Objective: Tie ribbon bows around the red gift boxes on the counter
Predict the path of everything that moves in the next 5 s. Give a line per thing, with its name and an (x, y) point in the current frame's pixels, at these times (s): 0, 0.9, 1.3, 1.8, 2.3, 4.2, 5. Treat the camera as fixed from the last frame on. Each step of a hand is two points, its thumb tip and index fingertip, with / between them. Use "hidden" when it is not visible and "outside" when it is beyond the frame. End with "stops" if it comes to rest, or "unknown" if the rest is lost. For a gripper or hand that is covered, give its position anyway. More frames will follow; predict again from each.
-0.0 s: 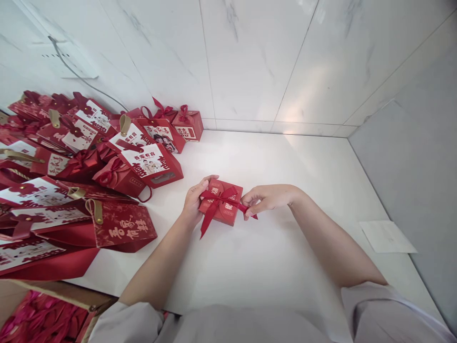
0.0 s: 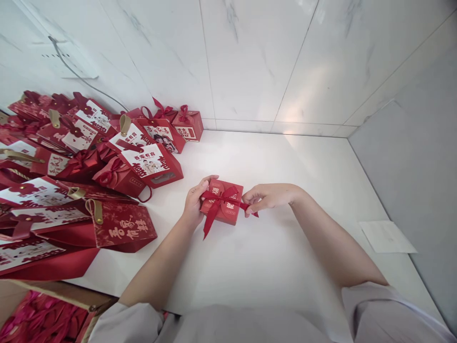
red gift box with ribbon bow: (222, 202) (227, 206) (228, 206) (225, 206) (228, 194) (223, 190) (219, 184)
left hand: (208, 182)/(217, 180) (211, 186)/(215, 200) (213, 188)/(216, 201) (206, 186)/(207, 189) (219, 207)/(223, 212) (228, 208)/(219, 175) (219, 196)/(201, 170)
right hand: (249, 213)/(256, 211) (265, 207)/(257, 203) (237, 191)/(236, 191) (235, 199)/(245, 204) (240, 193)/(241, 198) (242, 186)/(237, 172) (212, 217)/(212, 188)

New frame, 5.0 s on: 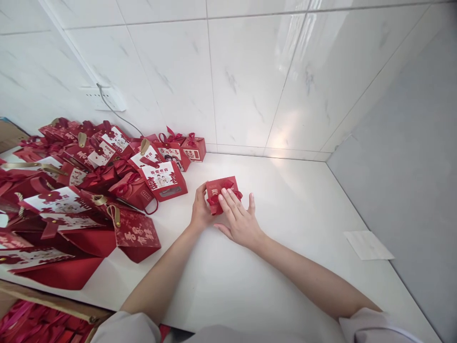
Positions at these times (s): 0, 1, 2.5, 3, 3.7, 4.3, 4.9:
red gift box with ribbon bow: (223, 194) (224, 206) (224, 190) (226, 189) (208, 185) (204, 183) (212, 184)
left hand: (222, 207)/(208, 183) (223, 214)/(214, 185) (206, 198)/(215, 188) (211, 198)/(216, 188) (194, 189)/(206, 187) (192, 188)/(211, 188) (194, 188)/(216, 190)
right hand: (217, 223)/(219, 196) (243, 200)/(242, 184) (236, 205)/(237, 182) (238, 203)/(241, 182) (241, 197)/(240, 191) stops

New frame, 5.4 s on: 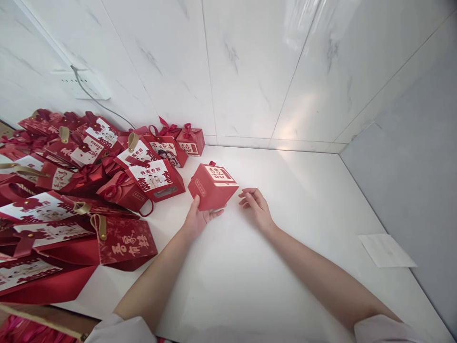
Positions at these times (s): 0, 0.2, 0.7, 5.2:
red gift box with ribbon bow: (213, 186) (222, 190) (230, 197) hidden
left hand: (199, 195)/(213, 190) (223, 210)/(195, 182) (184, 195)/(189, 185) unknown
right hand: (248, 193)/(243, 192) (250, 194)/(245, 187) (249, 193)/(249, 184) (242, 211)/(244, 202)

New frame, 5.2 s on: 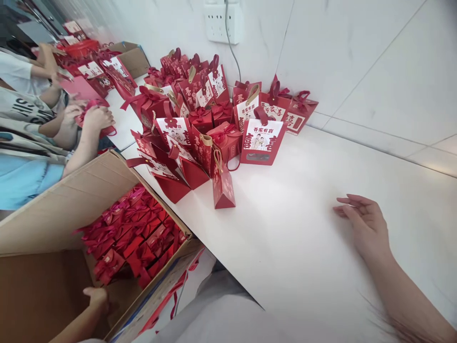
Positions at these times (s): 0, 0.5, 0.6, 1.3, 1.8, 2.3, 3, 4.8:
red triangular gift bag with gold lettering: (222, 181) (222, 181) (222, 181) (218, 179) (310, 173) (323, 162) (382, 122) (387, 109)
red and white gift bag with window: (261, 140) (261, 140) (261, 140) (261, 140) (265, 133) (305, 131) (342, 114) (380, 99)
bunch of three red triangular gift bags: (182, 160) (182, 160) (182, 160) (182, 160) (182, 160) (182, 160) (182, 160) (232, 191)
right hand: (345, 205)/(349, 196) (340, 204)/(342, 195) (340, 204)/(341, 195) (338, 200)/(336, 192) (344, 199)/(344, 188) (323, 200)/(322, 183) (357, 147)/(363, 146) (246, 197)/(246, 174)

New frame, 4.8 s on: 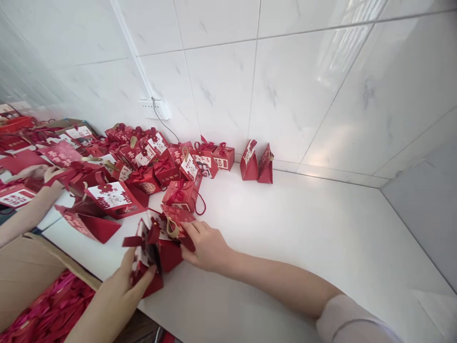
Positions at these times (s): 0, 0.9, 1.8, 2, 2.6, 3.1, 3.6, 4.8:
bunch of three red triangular gift bags: (161, 248) (300, 173) (286, 166) stops
red gift box with ribbon bow: (180, 200) (180, 200) (180, 200) (183, 195) (250, 209) (253, 225) (253, 227) (252, 229)
right hand: (184, 247)/(182, 225) (305, 189)/(321, 176) (287, 199)/(301, 192) (283, 204)/(293, 194) (280, 197)/(273, 194) (270, 218)/(267, 212) (281, 220)/(276, 215) (270, 265)/(260, 270)

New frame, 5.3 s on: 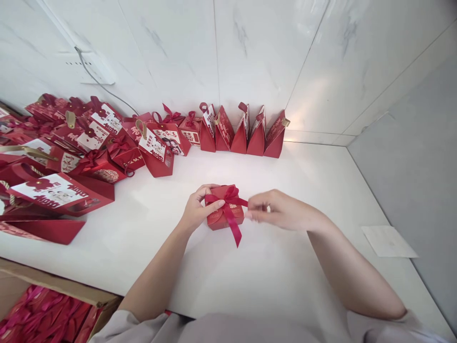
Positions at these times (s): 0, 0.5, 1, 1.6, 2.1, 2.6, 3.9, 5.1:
red gift box with ribbon bow: (225, 208) (226, 208) (230, 215) (234, 217) (232, 217) stops
left hand: (223, 201)/(210, 205) (225, 206)/(211, 208) (231, 214)/(222, 216) (229, 211)/(217, 220) (226, 203)/(229, 214) (220, 202)/(215, 214) (223, 203)/(219, 214) (208, 227)/(199, 247)
right hand: (247, 216)/(251, 224) (252, 214)/(263, 221) (244, 210)/(241, 206) (245, 200)/(250, 210) (243, 206)/(251, 212) (240, 205)/(247, 211) (242, 203)/(247, 212) (240, 200)/(244, 211)

